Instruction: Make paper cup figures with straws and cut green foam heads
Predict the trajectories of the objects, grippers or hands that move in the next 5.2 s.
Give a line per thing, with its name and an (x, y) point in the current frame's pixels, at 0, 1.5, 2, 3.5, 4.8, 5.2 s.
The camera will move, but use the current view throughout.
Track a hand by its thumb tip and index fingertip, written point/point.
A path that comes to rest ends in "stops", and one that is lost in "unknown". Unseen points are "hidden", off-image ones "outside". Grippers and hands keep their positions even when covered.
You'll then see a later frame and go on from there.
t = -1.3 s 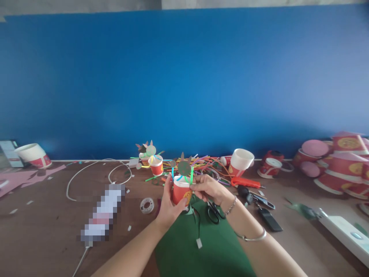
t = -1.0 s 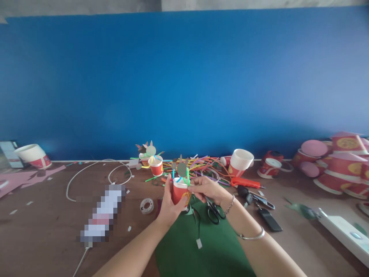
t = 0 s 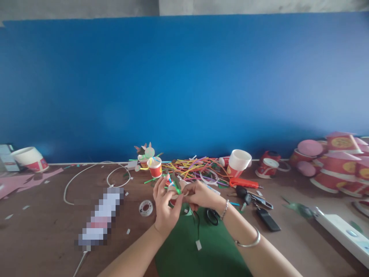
red paper cup figure with straws and green foam heads: (176, 195) (175, 189) (177, 186) (180, 194) (184, 200) (185, 200)
left hand: (179, 194)/(179, 196) (175, 191)/(172, 182) (174, 187)/(173, 184) (186, 199)/(190, 194) (189, 201)/(189, 201) (188, 202)/(190, 202)
right hand: (179, 200)/(182, 203) (181, 191)/(180, 187) (193, 185)/(192, 176) (193, 203)/(188, 196) (196, 202)/(188, 197) (196, 201)/(188, 199)

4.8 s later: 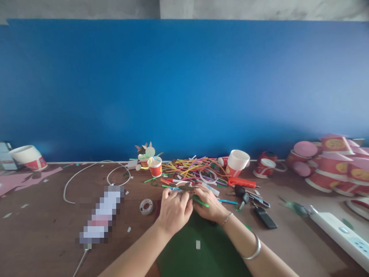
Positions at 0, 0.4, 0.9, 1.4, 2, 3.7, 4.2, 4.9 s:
red paper cup figure with straws and green foam heads: (184, 199) (185, 199) (184, 196) (183, 186) (189, 188) (184, 195) stops
left hand: (189, 200)/(190, 200) (188, 201)/(190, 200) (186, 198)/(190, 197) (180, 191)/(184, 188) (181, 190)/(170, 177) (189, 199)/(186, 183) (193, 204)/(187, 186) (182, 192)/(187, 182)
right hand: (196, 201)/(188, 195) (196, 200)/(188, 198) (198, 195)/(196, 196) (198, 190)/(195, 180) (189, 194)/(190, 186) (192, 199)/(189, 191) (196, 183)/(194, 183) (195, 186)/(190, 187)

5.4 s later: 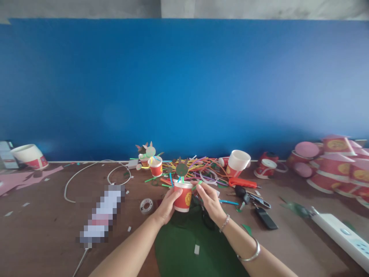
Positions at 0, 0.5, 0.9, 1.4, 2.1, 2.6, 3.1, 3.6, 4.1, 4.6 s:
red paper cup figure with straws and green foam heads: (183, 196) (181, 193) (181, 193) (184, 197) (179, 190) (180, 191) (179, 186) (181, 192) (182, 198) (179, 191)
left hand: (183, 189)/(188, 183) (180, 188)/(183, 181) (181, 188)/(184, 182) (185, 193)/(189, 186) (179, 186)/(180, 177) (182, 188)/(182, 178) (183, 189)/(176, 176) (185, 191)/(179, 180) (185, 194)/(184, 183) (180, 187)/(178, 175)
right hand: (197, 185)/(191, 186) (193, 189)/(190, 181) (196, 185)/(190, 182) (196, 186)/(196, 196) (195, 186)/(190, 182) (196, 185)/(191, 182) (190, 191)/(188, 181) (195, 186)/(189, 181) (198, 187)/(191, 188) (193, 189)/(189, 183)

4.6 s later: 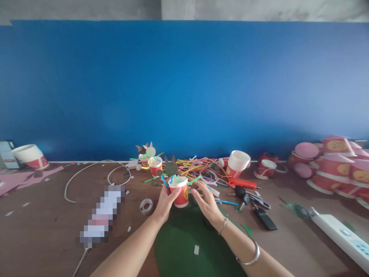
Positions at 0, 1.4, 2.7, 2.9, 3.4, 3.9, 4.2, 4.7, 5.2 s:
left hand: (180, 188)/(178, 176) (183, 191)/(178, 180) (185, 192)/(179, 181) (185, 192)/(180, 181) (185, 192)/(179, 181) (185, 192)/(179, 181) (186, 193)/(180, 182) (185, 193)/(180, 181) (184, 190)/(179, 179)
right hand: (193, 190)/(189, 183) (194, 188)/(190, 184) (194, 189)/(191, 188) (193, 189)/(191, 190) (193, 189)/(191, 187) (195, 188)/(194, 190) (195, 189)/(195, 193) (198, 187)/(197, 189) (194, 188)/(194, 187)

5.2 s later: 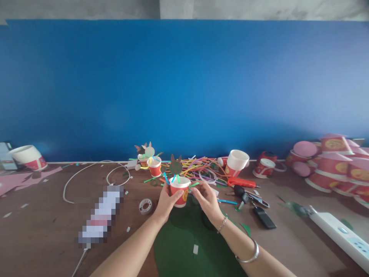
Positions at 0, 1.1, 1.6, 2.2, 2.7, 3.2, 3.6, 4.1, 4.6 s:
left hand: (183, 190)/(178, 179) (188, 201)/(184, 188) (189, 205)/(185, 187) (190, 201)/(186, 187) (187, 207)/(186, 187) (188, 202)/(187, 187) (190, 206)/(188, 189) (182, 196)/(183, 195) unknown
right hand: (193, 188)/(193, 187) (191, 196)/(180, 191) (191, 197)/(187, 197) (189, 193)/(180, 190) (188, 193)/(187, 198) (191, 194)/(189, 195) (187, 195)/(183, 197) (176, 193)/(172, 195) (175, 192)/(171, 191)

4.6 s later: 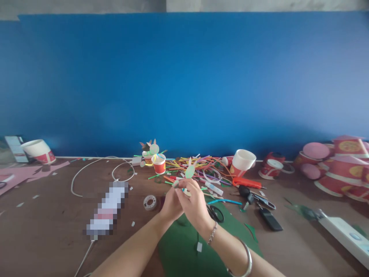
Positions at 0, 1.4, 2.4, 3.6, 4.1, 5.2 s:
red paper cup figure with straws and green foam heads: (183, 192) (190, 192) (187, 196) (188, 198) (188, 198) (192, 192)
right hand: (180, 190)/(176, 189) (196, 184)/(194, 173) (181, 210)/(186, 182) (182, 209)/(185, 185) (182, 209)/(184, 185) (188, 194)/(191, 180)

